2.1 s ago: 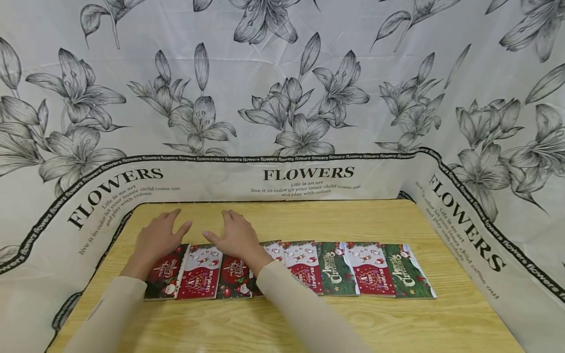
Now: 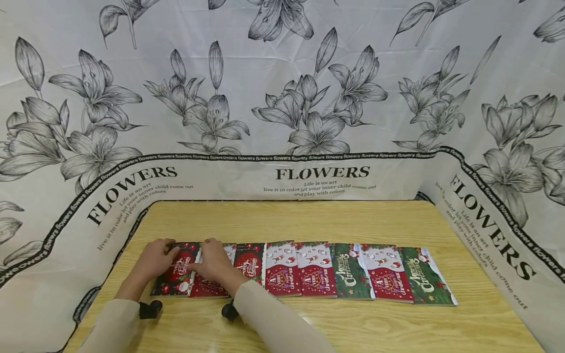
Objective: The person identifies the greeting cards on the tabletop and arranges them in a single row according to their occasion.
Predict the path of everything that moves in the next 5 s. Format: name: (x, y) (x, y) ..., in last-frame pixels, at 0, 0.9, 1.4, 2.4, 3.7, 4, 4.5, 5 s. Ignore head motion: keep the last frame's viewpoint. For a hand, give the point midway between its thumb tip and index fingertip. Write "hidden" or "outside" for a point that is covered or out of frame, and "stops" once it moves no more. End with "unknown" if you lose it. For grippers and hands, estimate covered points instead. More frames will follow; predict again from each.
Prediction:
dark green Christmas card with red bauble: (177, 270) (177, 268) (178, 269) (176, 269) (187, 257) (190, 251) (192, 250) (190, 240)
right hand: (203, 254) (203, 257) (204, 256) (204, 250) (213, 233) (217, 228) (220, 228) (214, 231)

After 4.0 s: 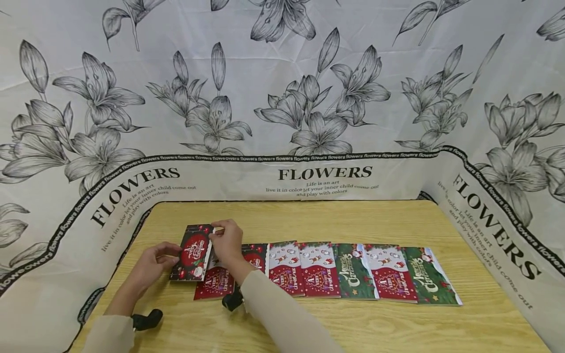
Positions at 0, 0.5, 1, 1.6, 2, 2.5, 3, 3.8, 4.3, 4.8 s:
dark green Christmas card with red bauble: (193, 252) (195, 251) (193, 240) (191, 227) (193, 226) (196, 222) stops
left hand: (190, 253) (191, 256) (188, 244) (186, 233) (185, 232) (186, 232) (187, 231) (188, 232) (189, 231) (192, 231)
right hand: (220, 229) (223, 229) (217, 231) (211, 239) (212, 239) (214, 233) (217, 231) (212, 234) (208, 239) (206, 237)

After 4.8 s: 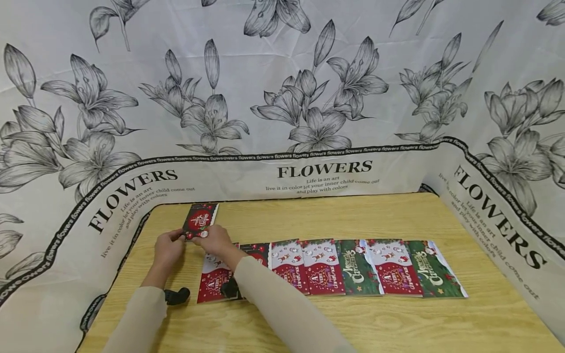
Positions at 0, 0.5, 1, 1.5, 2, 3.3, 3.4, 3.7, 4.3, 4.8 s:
dark green Christmas card with red bauble: (256, 256) (256, 256) (256, 256) (256, 256) (256, 256) (256, 256) (256, 256) (256, 256) (256, 256) (250, 279)
left hand: (193, 233) (193, 233) (193, 233) (193, 234) (193, 234) (245, 232) (247, 233) (253, 239) (255, 244) (252, 246)
right hand: (207, 239) (208, 238) (208, 237) (212, 229) (214, 230) (259, 220) (260, 220) (267, 227) (273, 239) (274, 243)

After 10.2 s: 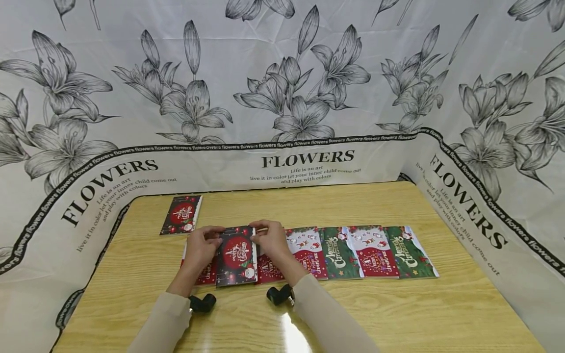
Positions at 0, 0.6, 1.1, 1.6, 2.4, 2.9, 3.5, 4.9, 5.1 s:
dark green Christmas card with red bauble: (237, 255) (242, 245) (245, 238) (247, 235) (239, 225) (234, 221) (230, 221) (207, 209) (206, 209)
left hand: (232, 233) (234, 234) (238, 240) (240, 245) (234, 235) (229, 231) (225, 230) (200, 217) (199, 216)
right hand: (259, 231) (265, 222) (268, 217) (271, 214) (264, 221) (258, 228) (255, 232) (230, 219) (228, 219)

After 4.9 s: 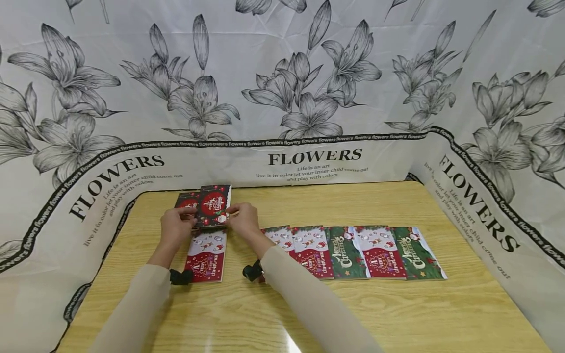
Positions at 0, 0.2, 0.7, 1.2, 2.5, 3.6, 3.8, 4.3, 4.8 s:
left hand: (205, 213) (204, 213) (205, 216) (207, 218) (210, 218) (215, 218) (216, 217) (210, 219) (204, 228)
right hand: (236, 216) (234, 216) (233, 217) (234, 218) (233, 219) (235, 221) (235, 220) (236, 221) (234, 230)

